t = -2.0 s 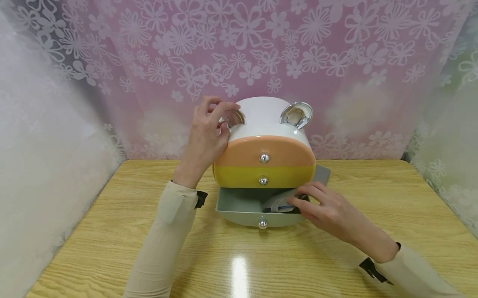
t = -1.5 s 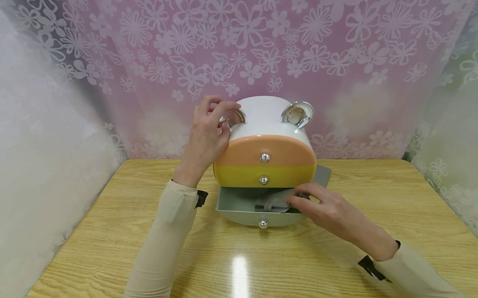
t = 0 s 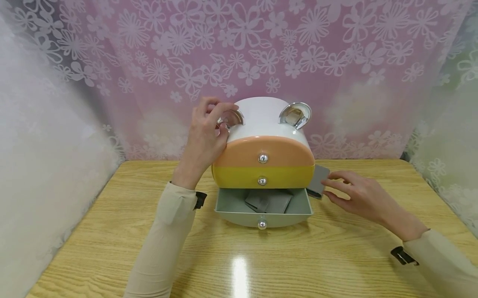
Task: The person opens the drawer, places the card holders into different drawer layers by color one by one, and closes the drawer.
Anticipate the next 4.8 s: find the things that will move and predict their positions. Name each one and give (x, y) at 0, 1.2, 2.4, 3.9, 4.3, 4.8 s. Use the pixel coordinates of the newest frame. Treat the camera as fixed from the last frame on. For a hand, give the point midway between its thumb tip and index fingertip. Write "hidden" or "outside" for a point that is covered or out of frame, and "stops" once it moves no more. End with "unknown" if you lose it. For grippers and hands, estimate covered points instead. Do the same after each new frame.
gray card holder: (319, 180) (328, 182) (342, 181) (346, 190) (332, 195) (310, 199)
right hand: (329, 191) (337, 197) (343, 188) (370, 197) (358, 209) (331, 211)

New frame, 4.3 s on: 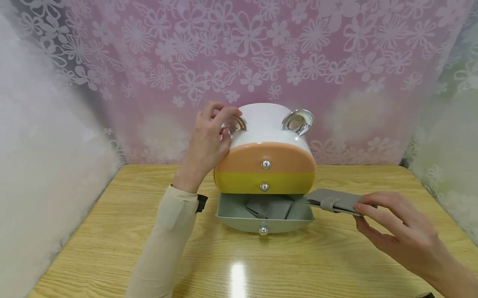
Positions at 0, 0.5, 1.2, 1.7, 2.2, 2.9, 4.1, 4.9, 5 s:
gray card holder: (336, 201) (314, 205) (294, 208) (287, 206) (283, 206) (270, 206) (265, 205) stops
right hand: (362, 215) (335, 217) (312, 222) (301, 220) (297, 215) (288, 214) (282, 234) (270, 233) (270, 232)

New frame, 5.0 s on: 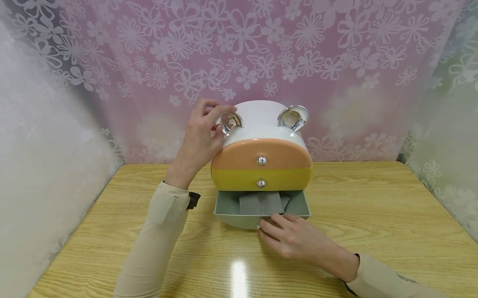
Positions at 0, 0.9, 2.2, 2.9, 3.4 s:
green drawer with pearl knob: (262, 214) (262, 206) (262, 201) stops
right hand: (267, 229) (268, 216) (267, 211) (266, 207) (267, 205)

